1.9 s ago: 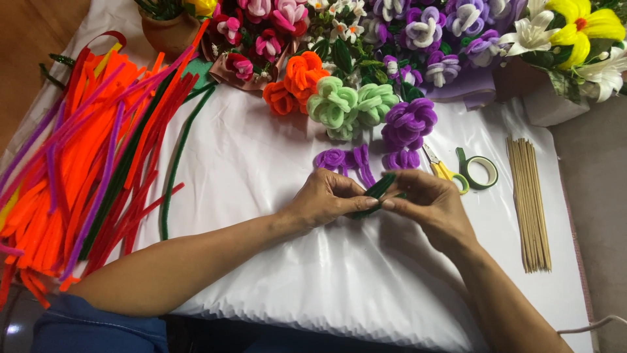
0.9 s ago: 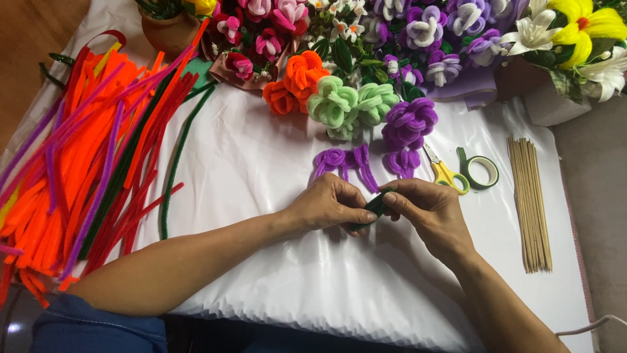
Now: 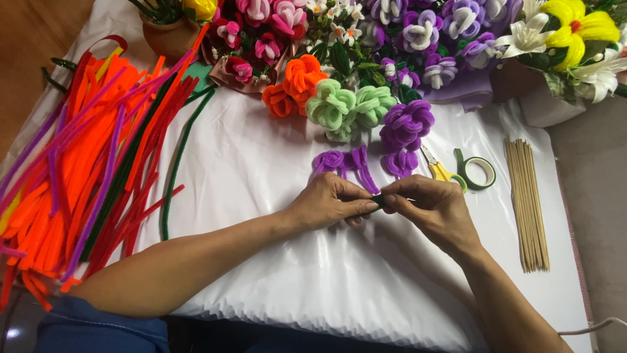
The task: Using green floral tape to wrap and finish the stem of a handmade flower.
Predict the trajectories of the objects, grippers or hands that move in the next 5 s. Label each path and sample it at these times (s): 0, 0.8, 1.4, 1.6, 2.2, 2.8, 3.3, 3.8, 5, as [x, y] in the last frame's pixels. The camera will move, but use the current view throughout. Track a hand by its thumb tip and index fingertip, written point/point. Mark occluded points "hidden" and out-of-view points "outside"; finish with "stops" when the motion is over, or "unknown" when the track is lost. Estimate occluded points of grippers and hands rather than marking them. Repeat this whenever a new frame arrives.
dark green pipe-cleaner leaf: [376, 202] [374, 202] [373, 206] [373, 204] [358, 202] [361, 212] [347, 224] [349, 214] hidden
left hand: [375, 207]/[379, 198] [375, 208]/[377, 205] [378, 215]/[377, 225] [377, 213]/[378, 222] [366, 208]/[369, 213] [366, 221]/[370, 226] [370, 220]/[375, 227] [366, 212]/[373, 217] [351, 217]/[346, 226]
right hand: [386, 200]/[384, 187] [387, 204]/[385, 196] [386, 203]/[380, 188] [389, 208]/[383, 185] [377, 203]/[370, 200] [375, 213]/[369, 202] [379, 212]/[374, 212] [379, 211]/[374, 199] [377, 224]/[376, 226]

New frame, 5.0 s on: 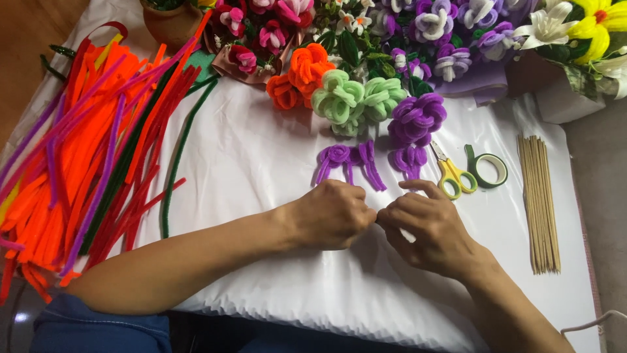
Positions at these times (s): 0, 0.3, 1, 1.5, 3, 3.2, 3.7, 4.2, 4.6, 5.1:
dark green pipe-cleaner leaf: hidden hidden [372, 212] [375, 203] [375, 208] [377, 197] [383, 168] [367, 183] [372, 187] [372, 172]
left hand: [358, 214]/[352, 222] [359, 207]/[356, 209] [365, 214]/[373, 220] [361, 201]/[360, 206] [358, 207]/[355, 215] [370, 206]/[361, 213] [388, 185]/[388, 148] [392, 202]/[389, 178] [395, 212]/[397, 184] [389, 193]/[385, 179]
right hand: [384, 222]/[383, 224] [381, 215]/[372, 224] [381, 210]/[377, 209] [385, 205]/[379, 203] [380, 210]/[379, 215] [383, 219]/[386, 234] [405, 183]/[406, 185] [392, 195]/[389, 199] [387, 211]/[388, 227] [383, 197]/[380, 197]

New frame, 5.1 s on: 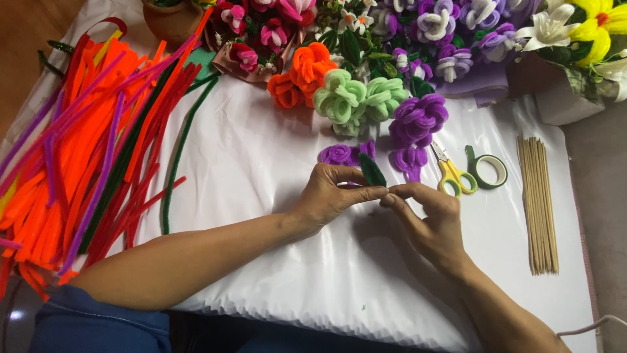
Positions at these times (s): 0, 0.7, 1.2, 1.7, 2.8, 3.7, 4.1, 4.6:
dark green pipe-cleaner leaf: [372, 172] [391, 174] [388, 193] [389, 200] [378, 172] [366, 212] [366, 210] [367, 207]
left hand: [389, 193]/[385, 179] [385, 194]/[386, 181] [385, 211]/[382, 198] [373, 210]/[380, 210] [375, 162]/[382, 161] [365, 215]/[369, 218] [347, 216]/[348, 223] [367, 209]/[371, 212]
right hand: [383, 196]/[380, 197] [397, 188]/[394, 174] [396, 192]/[398, 181] [391, 193]/[399, 197] [393, 188]/[394, 180] [376, 209]/[377, 210] [379, 213]/[373, 214] [383, 207]/[380, 202]

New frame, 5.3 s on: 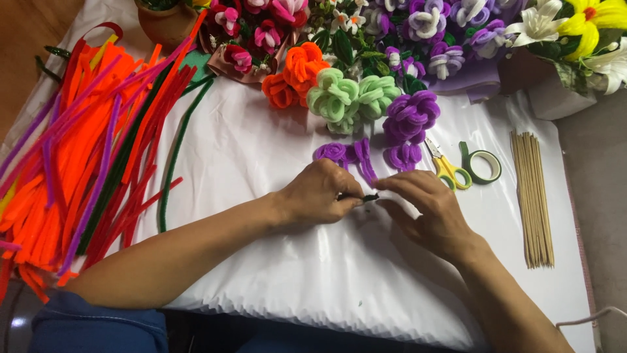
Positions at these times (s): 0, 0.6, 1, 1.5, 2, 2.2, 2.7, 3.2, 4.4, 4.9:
dark green pipe-cleaner leaf: [361, 198] [360, 199] [360, 200] [369, 177] [368, 163] [372, 166] [387, 185] [385, 193] [380, 171] [365, 171]
left hand: [361, 204]/[359, 208] [349, 198]/[346, 209] [357, 199]/[345, 203] [372, 196]/[378, 160] [380, 178]/[375, 168] [380, 183]/[376, 176] [380, 200]/[383, 190] [378, 206]/[379, 194] [381, 189]/[377, 176] [374, 171]/[372, 163]
right hand: [380, 200]/[378, 193] [376, 199]/[373, 196] [371, 200]/[371, 199] [388, 187]/[389, 184] [379, 187]/[383, 185] [375, 195]/[376, 199] [391, 187]/[391, 172] [390, 187]/[390, 179] [377, 196]/[385, 171] [383, 190]/[384, 180]

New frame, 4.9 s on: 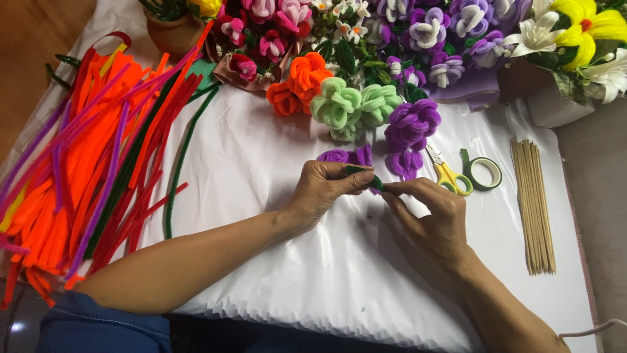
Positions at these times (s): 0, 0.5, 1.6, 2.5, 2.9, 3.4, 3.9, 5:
dark green pipe-cleaner leaf: [366, 177] [366, 187] [371, 176] [375, 188] [373, 182] [385, 195] [387, 196] [375, 179]
left hand: [375, 177]/[373, 169] [376, 183]/[374, 178] [382, 188]/[378, 176] [377, 189]/[371, 184] [380, 191]/[377, 181] [379, 213]/[378, 202] [385, 211]/[380, 201] [379, 186]/[375, 182]
right hand: [384, 196]/[385, 187] [389, 195]/[386, 199] [386, 197]/[387, 195] [378, 206]/[381, 199] [385, 194]/[389, 182] [392, 187]/[393, 181] [395, 188]/[395, 184] [376, 202]/[381, 189]

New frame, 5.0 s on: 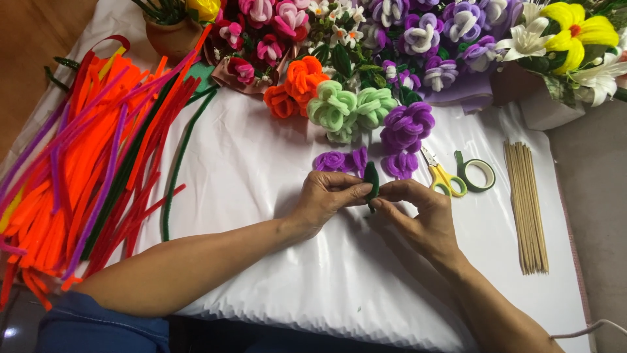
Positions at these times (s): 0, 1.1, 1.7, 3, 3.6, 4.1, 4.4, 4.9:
dark green pipe-cleaner leaf: [371, 180] [370, 182] [369, 186] [370, 189] [373, 191] [383, 187] [383, 195] [379, 202]
left hand: [375, 187]/[372, 184] [379, 193]/[374, 182] [375, 187]/[370, 180] [371, 183]/[368, 178] [370, 175]/[372, 172] [382, 211]/[379, 198] [383, 219]/[379, 209] [380, 215]/[376, 208]
right hand: [372, 203]/[377, 191] [376, 201]/[377, 198] [375, 202]/[377, 200] [374, 203]/[375, 198] [378, 204]/[376, 198] [377, 202]/[381, 196] [386, 194]/[386, 195] [383, 196]/[381, 192]

